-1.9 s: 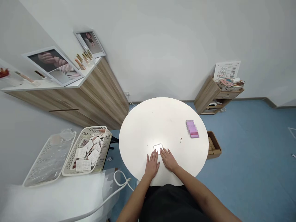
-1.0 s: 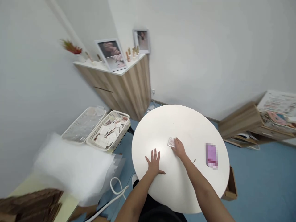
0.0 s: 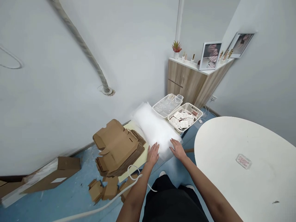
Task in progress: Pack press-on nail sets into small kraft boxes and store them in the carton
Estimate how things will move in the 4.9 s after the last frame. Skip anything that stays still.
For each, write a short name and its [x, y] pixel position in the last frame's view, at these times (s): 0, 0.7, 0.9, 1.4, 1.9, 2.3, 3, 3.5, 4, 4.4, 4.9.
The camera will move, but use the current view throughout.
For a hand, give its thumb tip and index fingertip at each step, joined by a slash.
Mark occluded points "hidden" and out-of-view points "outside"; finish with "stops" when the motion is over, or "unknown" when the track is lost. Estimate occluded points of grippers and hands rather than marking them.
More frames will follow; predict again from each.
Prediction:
clear plastic press-on nail case: [244, 162] [244, 162] [244, 162] [244, 162] [244, 162] [244, 162] [249, 155] [270, 160] [290, 175] [280, 178] outside
white foam wrapping sheet: [155, 128] [153, 125] [159, 129] [212, 156] [221, 162] [225, 162] [224, 151] [225, 152] [239, 163] [236, 164] [240, 168]
left hand: [157, 154]/[160, 145] [162, 146]/[166, 144] [176, 151]/[180, 144] [204, 160]/[209, 158] [219, 161]/[214, 157] [226, 168]/[222, 154] [223, 163]/[227, 154] [221, 172]/[226, 162] [237, 187]/[239, 173] [217, 180]/[223, 175] [219, 174]/[222, 177]
right hand: [171, 147]/[169, 140] [177, 142]/[174, 138] [194, 142]/[189, 138] [262, 188]/[255, 178] [252, 210]/[240, 192] [234, 201]/[234, 185] [241, 163]/[247, 153] [250, 166]/[253, 159] [248, 174]/[251, 166] [236, 176]/[235, 164] [237, 191]/[238, 183]

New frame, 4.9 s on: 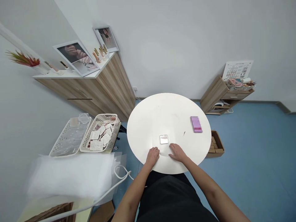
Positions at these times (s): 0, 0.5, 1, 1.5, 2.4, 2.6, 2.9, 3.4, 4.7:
clear plastic press-on nail case: [164, 139] [164, 139] [164, 139] [174, 143] [172, 151] [172, 148] [172, 142] [167, 139] hidden
left hand: [157, 154]/[159, 153] [157, 153]/[159, 151] [158, 146]/[160, 142] [163, 152]/[167, 144] [162, 154]/[166, 151] [163, 150]/[164, 149] [163, 144]/[163, 142] [161, 142]/[159, 139] [162, 152]/[165, 146]
right hand: [170, 153]/[168, 146] [175, 149]/[174, 149] [174, 143]/[175, 144] [175, 143]/[172, 139] [172, 154]/[170, 151] [170, 149]/[170, 149] [169, 144]/[168, 142] [170, 141]/[169, 137] [170, 150]/[167, 146]

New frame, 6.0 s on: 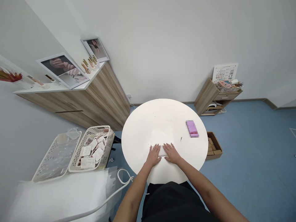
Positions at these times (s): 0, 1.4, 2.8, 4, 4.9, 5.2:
white foam wrapping sheet: [162, 147] [165, 144] [158, 147] [161, 143] [161, 141] [162, 143]
right hand: [166, 155]/[163, 147] [172, 144]/[177, 141] [167, 154]/[162, 149] [166, 155]/[161, 149] [162, 144]/[158, 143] [166, 143]/[161, 142]

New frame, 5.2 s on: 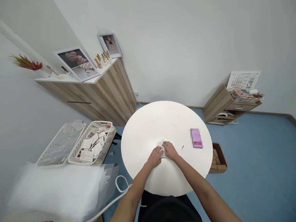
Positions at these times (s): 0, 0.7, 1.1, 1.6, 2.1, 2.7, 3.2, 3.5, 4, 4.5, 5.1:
white foam wrapping sheet: [161, 149] [161, 141] [160, 140] [161, 140] [163, 142] [163, 142] [163, 142] [163, 142] [163, 142] hidden hidden
small foldable kraft box: hidden hidden hidden outside outside outside outside outside [17, 219] [141, 143] [157, 151]
left hand: [160, 158]/[164, 152] [158, 141]/[158, 136] [160, 150]/[162, 141] [161, 151]/[162, 141] [103, 202]/[103, 192] outside outside outside outside [130, 172]/[137, 164] [149, 176]/[155, 173]
right hand: [165, 150]/[161, 147] [163, 140]/[164, 142] [164, 139]/[165, 138] [166, 144]/[162, 140] [127, 165]/[122, 162] outside outside outside outside [152, 157]/[146, 156] [169, 170]/[166, 173]

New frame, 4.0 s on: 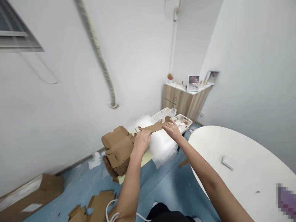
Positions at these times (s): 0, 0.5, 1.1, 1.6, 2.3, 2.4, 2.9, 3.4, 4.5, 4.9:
small foldable kraft box: [154, 127] [215, 143] [216, 164] stops
left hand: [151, 134]/[153, 133] [211, 150]/[217, 150] [210, 172]/[216, 175] [216, 176]/[220, 178] [217, 178]/[223, 179] [219, 178]/[225, 176] [217, 179]/[223, 166] [217, 179]/[224, 166] [217, 179]/[222, 166] [216, 180]/[221, 166]
right hand: [165, 127]/[161, 129] [234, 155]/[225, 151] [232, 186]/[226, 186] [225, 182]/[222, 182] [234, 171]/[232, 171] [234, 171]/[232, 171] [235, 176]/[231, 177] [235, 184]/[234, 188] [237, 179]/[233, 183] [229, 178]/[231, 182]

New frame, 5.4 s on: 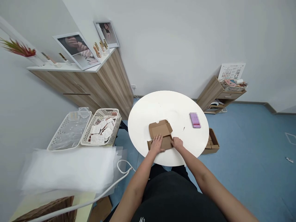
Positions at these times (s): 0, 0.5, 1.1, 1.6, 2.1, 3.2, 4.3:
small foldable kraft box: [161, 136] [162, 135] [161, 136] [161, 136] [162, 136] [163, 135] [150, 133]
left hand: [164, 151]/[163, 136] [163, 151]/[164, 136] [154, 145]/[151, 145] [155, 145]/[157, 145] [152, 140]/[153, 140] [156, 143]/[154, 144] [157, 146]/[150, 135]
right hand: [172, 141]/[173, 141] [167, 152]/[163, 136] [167, 151]/[164, 135] [166, 151]/[163, 135] [166, 151]/[163, 135] [166, 151]/[164, 135] [160, 139]/[157, 129]

